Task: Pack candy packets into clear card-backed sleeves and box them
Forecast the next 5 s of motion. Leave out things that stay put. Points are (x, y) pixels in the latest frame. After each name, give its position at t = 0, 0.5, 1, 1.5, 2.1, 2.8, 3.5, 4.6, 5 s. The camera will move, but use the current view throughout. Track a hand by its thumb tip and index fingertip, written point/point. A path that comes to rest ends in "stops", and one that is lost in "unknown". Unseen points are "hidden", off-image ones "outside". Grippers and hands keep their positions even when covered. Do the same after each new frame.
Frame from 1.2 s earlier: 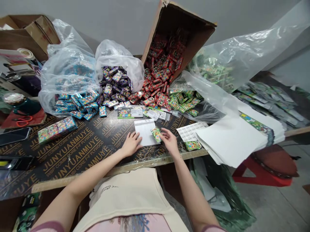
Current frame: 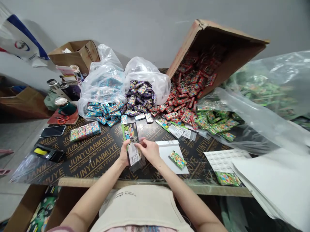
clear card-backed sleeve: (132, 144) (131, 151) (133, 159) (130, 158) (135, 150) (139, 166) (138, 169) (135, 162) (113, 156)
left hand: (130, 139)/(140, 139) (127, 146)/(137, 144) (135, 165)/(142, 153) (133, 153)/(137, 154) (131, 153)/(131, 152) (132, 154)/(136, 154) (133, 156)/(135, 155) (128, 147)/(127, 148) (97, 153)/(95, 153)
right hand: (137, 142)/(141, 145) (132, 152)/(135, 148) (135, 159)/(140, 153) (139, 148)/(142, 135) (135, 161)/(135, 155) (144, 150)/(141, 148) (143, 154)/(143, 154) (140, 145)/(138, 140) (122, 126)/(122, 115)

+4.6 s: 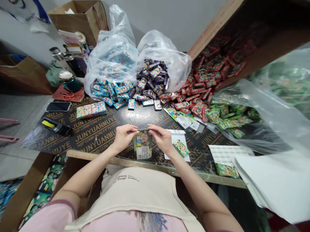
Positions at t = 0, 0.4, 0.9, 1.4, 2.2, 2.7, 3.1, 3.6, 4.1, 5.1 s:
clear card-backed sleeve: (142, 144) (118, 136) (116, 138) (112, 136) (119, 135) (118, 137) (116, 135) (123, 133) (122, 137) (130, 132)
blue candy packet: (131, 104) (130, 104) (137, 117) (140, 126) hidden hidden hidden hidden hidden hidden
purple candy packet: (157, 104) (157, 104) (157, 104) (157, 104) (157, 104) (148, 122) (146, 124) (139, 130) hidden hidden
red candy packet: hidden hidden hidden hidden hidden hidden hidden hidden (178, 105) (148, 132)
left hand: (136, 130)/(136, 131) (103, 132)/(100, 132) (127, 145)/(131, 127) (122, 139)/(124, 124) (131, 139)/(135, 123) (129, 141)/(134, 127) (128, 139)/(131, 119) (133, 139)/(134, 117) (131, 141)/(137, 127) (140, 139)/(143, 117)
right hand: (149, 129)/(147, 124) (128, 109)/(130, 98) (141, 123)/(136, 113) (141, 132)/(143, 118) (145, 119)/(146, 110) (150, 112)/(149, 116) (147, 130)/(145, 117) (139, 138)/(140, 122) (174, 107)/(182, 100) (148, 138)/(144, 123)

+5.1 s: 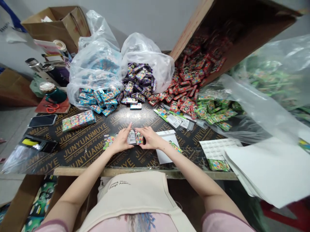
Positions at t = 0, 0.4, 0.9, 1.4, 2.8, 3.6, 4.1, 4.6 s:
clear card-backed sleeve: (120, 140) (129, 137) (120, 142) (111, 146) (134, 155) stops
green candy packet: hidden hidden (166, 120) (141, 136) hidden hidden hidden hidden
left hand: (132, 146)/(131, 123) (140, 142)/(138, 120) (131, 145)/(131, 125) (121, 150)/(119, 129) (131, 135)/(130, 136) (134, 139)/(137, 139) (135, 139)/(139, 139) (135, 139)/(133, 140)
right hand: (140, 144)/(133, 128) (151, 133)/(151, 119) (168, 125)/(163, 118) (144, 142)/(140, 127) (141, 134)/(142, 133) (157, 131)/(155, 128) (168, 132)/(168, 133) (145, 135)/(149, 134)

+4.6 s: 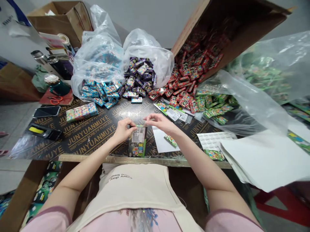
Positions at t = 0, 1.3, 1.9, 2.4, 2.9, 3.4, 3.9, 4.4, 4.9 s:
clear card-backed sleeve: (138, 141) (127, 138) (132, 139) (131, 140) (129, 141) (129, 141) (80, 110) stops
clear card-backed sleeve: (167, 110) (167, 110) (167, 110) (167, 110) (167, 110) (167, 110) (166, 109) (156, 104) (124, 137)
left hand: (136, 127)/(135, 128) (130, 151)/(136, 143) (131, 127)/(131, 123) (131, 127)/(133, 125) (129, 128)/(130, 126) (133, 136)/(133, 130) (91, 113)/(87, 102) (102, 114)/(94, 97) (125, 127)/(136, 126)
right hand: (146, 122)/(150, 123) (163, 127)/(164, 126) (165, 127)/(165, 126) (166, 122)/(167, 123) (128, 126)/(132, 125) (133, 121)/(134, 118) (162, 112)/(166, 106) (158, 111)/(154, 103) (129, 119)/(130, 115)

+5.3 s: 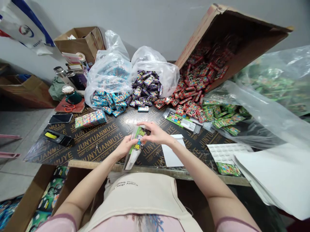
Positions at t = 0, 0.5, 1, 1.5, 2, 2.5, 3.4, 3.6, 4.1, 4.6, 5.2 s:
clear card-backed sleeve: (135, 147) (136, 139) (144, 146) (145, 150) (146, 152) (146, 152) (128, 135) (121, 143) (120, 142) stops
blue candy packet: (143, 109) (143, 109) (143, 109) (143, 109) (143, 109) (143, 109) (143, 109) (141, 109) (138, 114) (137, 129) (141, 138)
left hand: (138, 139)/(141, 138) (134, 131)/(131, 139) (141, 137)/(142, 133) (143, 136)/(142, 134) (143, 143)/(146, 141) (145, 141)/(143, 140) (115, 132)/(114, 131) (107, 140)/(104, 138) (135, 132)/(136, 128) (138, 130)/(137, 136) (131, 148)/(131, 127)
right hand: (140, 138)/(138, 125) (139, 146)/(138, 139) (150, 131)/(147, 131) (152, 135)/(151, 133) (154, 141)/(150, 138) (153, 140)/(151, 140) (143, 117)/(148, 108) (143, 112)/(144, 105) (139, 119)/(139, 113) (137, 137)/(137, 119) (139, 149)/(141, 132)

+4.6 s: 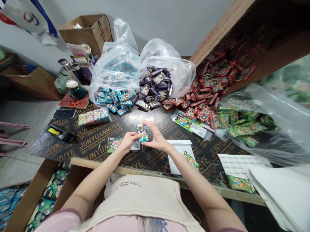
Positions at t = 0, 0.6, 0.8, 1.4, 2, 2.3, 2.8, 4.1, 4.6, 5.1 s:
blue candy packet: (142, 133) (146, 142) (147, 141) (145, 144) (139, 136) hidden hidden hidden hidden hidden
purple candy packet: (142, 105) (142, 105) (142, 105) (142, 105) (142, 105) (142, 103) (146, 130) hidden hidden hidden
red candy packet: hidden hidden hidden hidden hidden hidden hidden (193, 110) (147, 133) (148, 138)
left hand: (143, 133)/(141, 139) (135, 151)/(135, 129) (134, 150)/(133, 127) (134, 153)/(140, 134) (133, 147)/(135, 127) (131, 150)/(139, 135) (131, 150)/(137, 135) (134, 149)/(142, 140) (147, 133)/(146, 129) (132, 151)/(134, 129)
right hand: (142, 141)/(143, 121) (143, 153)/(146, 135) (144, 150)/(148, 134) (143, 153)/(145, 136) (139, 147)/(140, 131) (143, 111)/(143, 104) (147, 129)/(147, 119) (190, 113)/(191, 110) (153, 140)/(152, 130) (148, 146)/(147, 131)

